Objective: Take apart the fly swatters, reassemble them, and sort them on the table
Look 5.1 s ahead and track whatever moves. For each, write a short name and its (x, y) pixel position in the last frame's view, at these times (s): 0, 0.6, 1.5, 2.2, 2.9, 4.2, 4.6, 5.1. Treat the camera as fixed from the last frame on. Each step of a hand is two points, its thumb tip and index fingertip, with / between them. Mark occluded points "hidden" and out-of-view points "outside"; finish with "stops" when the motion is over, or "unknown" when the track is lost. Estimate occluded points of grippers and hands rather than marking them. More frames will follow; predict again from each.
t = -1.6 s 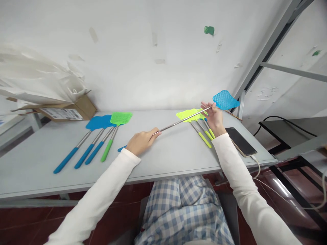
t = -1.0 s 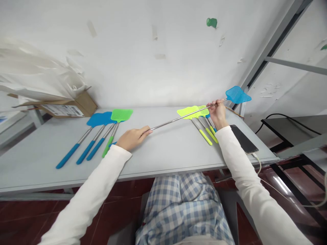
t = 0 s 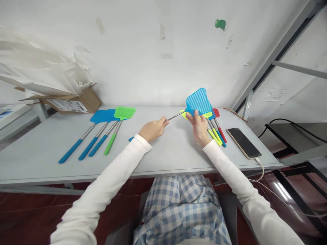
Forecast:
blue telescopic fly swatter: (175, 116) (183, 117) (188, 118) (182, 119) (178, 120) (187, 125) (191, 130) (199, 126)
left hand: (165, 123)/(162, 124) (177, 124)/(174, 124) (164, 133)/(161, 135) (139, 136)/(138, 136) (149, 132)/(149, 133) (179, 129)/(179, 127) (193, 128)/(189, 119) (202, 127)/(204, 120)
right hand: (200, 107)/(201, 112) (187, 113)/(182, 113) (215, 100)/(214, 103) (234, 97)/(233, 98) (226, 98)/(225, 97) (191, 132)/(189, 130) (204, 126)/(201, 125) (213, 127)/(214, 125)

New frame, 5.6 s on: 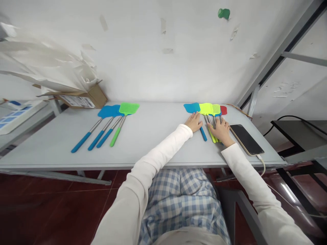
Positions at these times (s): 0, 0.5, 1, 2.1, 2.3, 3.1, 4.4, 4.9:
blue telescopic fly swatter: (198, 122) (192, 119) stops
green telescopic fly swatter: (121, 123) (121, 125) (165, 117) (182, 113) (185, 111) (175, 113) (174, 114) (171, 116)
left hand: (202, 122)/(200, 114) (135, 120)/(133, 116) (157, 121)/(160, 118) (176, 118)/(174, 119) (162, 119)/(160, 119) (154, 121)/(154, 121) (177, 114)/(178, 114) (176, 116)/(179, 115)
right hand: (208, 124)/(216, 118) (214, 121)/(212, 118) (177, 127)/(174, 125) (187, 105)/(187, 108) (213, 100)/(212, 101) (199, 102)/(192, 102) (199, 104)/(192, 102) (205, 103)/(199, 103)

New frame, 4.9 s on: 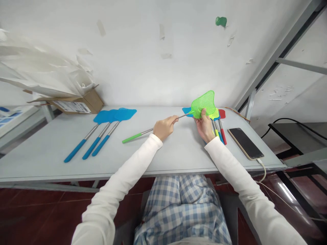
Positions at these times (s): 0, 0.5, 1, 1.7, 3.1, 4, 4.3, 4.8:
green telescopic fly swatter: (171, 121) (174, 121) (189, 118) (191, 117) (181, 118) (185, 121) (190, 118) (194, 111)
left hand: (176, 120)/(178, 120) (178, 119)/(181, 119) (170, 131)/(168, 133) (157, 132)/(157, 138) (163, 133)/(163, 132) (180, 127)/(177, 125) (170, 133)/(166, 134) (175, 126)/(170, 126)
right hand: (205, 107)/(199, 107) (199, 109)/(190, 112) (202, 106)/(195, 112) (222, 96)/(219, 100) (202, 105)/(199, 104) (183, 117)/(177, 121) (202, 104)/(201, 110) (200, 100)/(197, 111)

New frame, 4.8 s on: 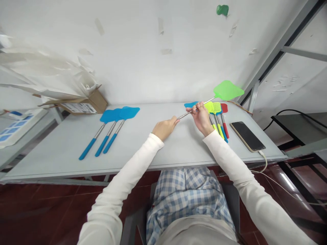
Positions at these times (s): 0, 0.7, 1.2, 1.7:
green telescopic fly swatter: (197, 108) (184, 114) (182, 114) (177, 117)
left hand: (178, 123)/(173, 123) (144, 131)/(140, 133) (140, 132)/(137, 134) (171, 123)/(168, 124)
right hand: (203, 96)/(199, 107) (234, 94)/(223, 95) (241, 91)/(237, 92) (196, 107)/(191, 107)

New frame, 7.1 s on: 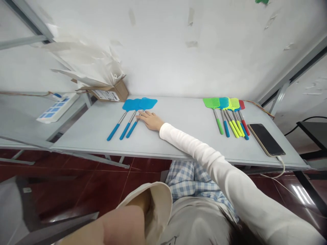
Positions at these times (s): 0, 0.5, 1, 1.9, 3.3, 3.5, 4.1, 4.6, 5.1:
blue telescopic fly swatter: (139, 118) (159, 121) (186, 120) (196, 115) (196, 111) (199, 110) (191, 114) (189, 110) (192, 114)
right hand: (146, 121)/(137, 117) (162, 123)/(161, 119) (188, 119)/(187, 119) (198, 114)/(197, 115) (203, 111)/(203, 110) (207, 109)/(209, 110) (220, 104)/(218, 107) (225, 103)/(224, 113) (212, 106)/(212, 116)

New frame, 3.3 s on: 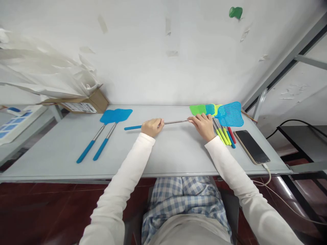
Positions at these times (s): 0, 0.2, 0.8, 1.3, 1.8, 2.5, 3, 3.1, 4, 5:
blue telescopic fly swatter: (181, 121) (184, 119) (176, 124) (174, 120) (177, 125) (178, 127) (197, 120) (191, 125) (192, 123) (178, 121)
left hand: (162, 120)/(159, 127) (163, 119)/(159, 126) (146, 117)/(141, 126) (141, 115)/(138, 125) (159, 117)/(157, 128) (167, 119)/(165, 128) (178, 126)/(177, 120) (182, 129)/(180, 126) (178, 129)/(176, 129) (143, 131)/(142, 130)
right hand: (189, 121)/(189, 119) (193, 119)/(196, 119) (205, 113)/(204, 116) (210, 112)/(210, 122) (197, 116)/(198, 125) (193, 118)/(200, 127) (199, 110)/(207, 120) (196, 114)/(204, 122) (203, 123)/(205, 123) (224, 114)/(220, 113)

